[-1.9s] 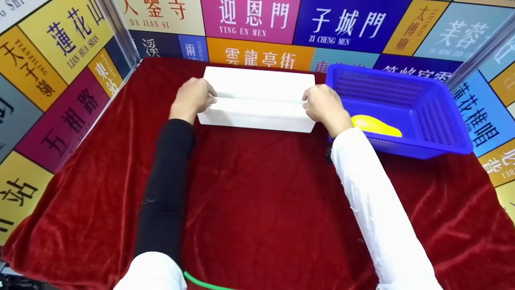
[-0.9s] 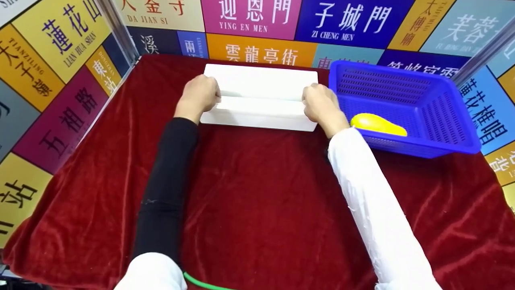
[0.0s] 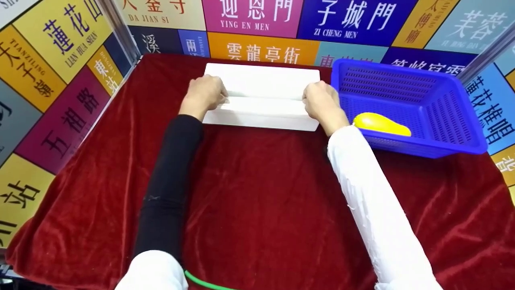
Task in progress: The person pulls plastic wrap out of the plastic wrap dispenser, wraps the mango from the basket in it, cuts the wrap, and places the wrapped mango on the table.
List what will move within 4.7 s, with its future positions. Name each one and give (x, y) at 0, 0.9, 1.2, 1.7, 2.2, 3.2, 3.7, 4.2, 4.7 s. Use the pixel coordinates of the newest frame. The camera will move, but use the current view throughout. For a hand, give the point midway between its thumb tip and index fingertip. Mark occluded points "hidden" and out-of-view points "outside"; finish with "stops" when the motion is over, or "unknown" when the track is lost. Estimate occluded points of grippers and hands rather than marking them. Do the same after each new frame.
left hand: (232, 96) (231, 97) (229, 91) (231, 86) (231, 87) (231, 86) (231, 86) (231, 84) (232, 88)

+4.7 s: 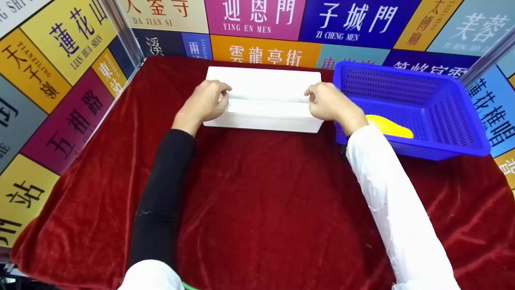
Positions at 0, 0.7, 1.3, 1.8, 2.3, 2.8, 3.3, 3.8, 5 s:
clear plastic wrap sheet: hidden (268, 95) (269, 87) (271, 81) (273, 76) (273, 68) (274, 59) (275, 50) (278, 46)
left hand: (234, 90) (228, 87) (227, 74) (226, 64) (226, 53) (223, 38) (222, 23) (220, 7) (214, 1)
right hand: (314, 95) (317, 91) (322, 80) (327, 69) (333, 59) (340, 45) (348, 29) (356, 10) outside

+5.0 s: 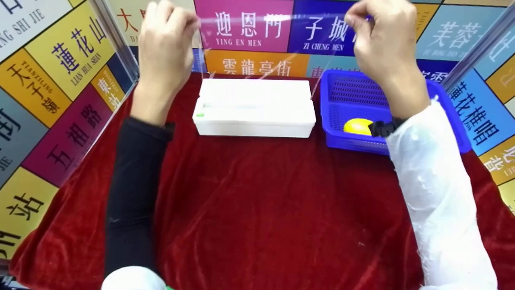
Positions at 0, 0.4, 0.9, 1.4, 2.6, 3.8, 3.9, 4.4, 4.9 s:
clear plastic wrap sheet: (264, 56) (268, 100) (263, 149) (256, 172) stops
left hand: (203, 18) (207, 99) (214, 169) (209, 204) (220, 212) (229, 201) stops
right hand: (352, 13) (356, 78) (341, 153) (317, 207) (311, 218) (350, 151) (365, 120) (375, 115) (380, 125)

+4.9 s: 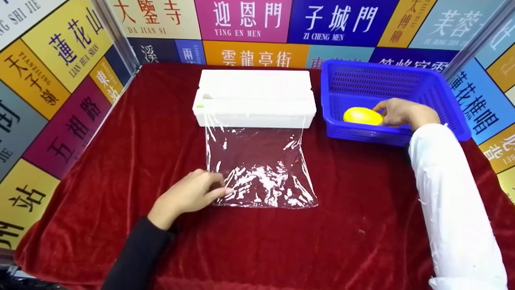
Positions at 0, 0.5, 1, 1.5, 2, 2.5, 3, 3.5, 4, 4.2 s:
yellow mango: (368, 117) (368, 114) (374, 98) (373, 91) (352, 89) (341, 92) (316, 105) (294, 114) (273, 125) (266, 128)
right hand: (380, 115) (376, 114) (379, 97) (380, 88) (359, 90) (347, 94) (326, 105) (302, 114) (282, 123) (276, 126)

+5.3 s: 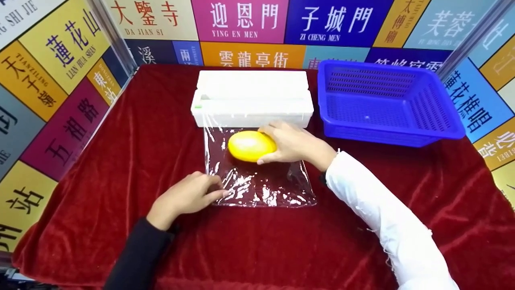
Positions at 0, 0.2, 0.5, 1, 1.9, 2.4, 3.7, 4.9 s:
clear plastic wrap sheet: (257, 168) (258, 167) (257, 168) (258, 170) (258, 170) (258, 171) (255, 170) (244, 159)
left hand: (230, 191) (230, 191) (230, 191) (231, 190) (235, 172) (240, 149) (246, 147) (246, 147)
right hand: (263, 145) (263, 145) (261, 146) (260, 149) (260, 149) (264, 144) (313, 195) (265, 128)

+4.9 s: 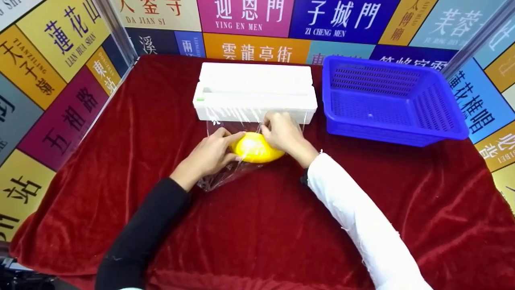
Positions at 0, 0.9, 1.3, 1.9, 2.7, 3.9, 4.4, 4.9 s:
clear plastic wrap sheet: (246, 154) (244, 154) (245, 153) (244, 151) (256, 143) stops
left hand: (248, 141) (244, 137) (220, 183) (212, 185) (258, 124) (259, 138) (255, 132) (262, 136)

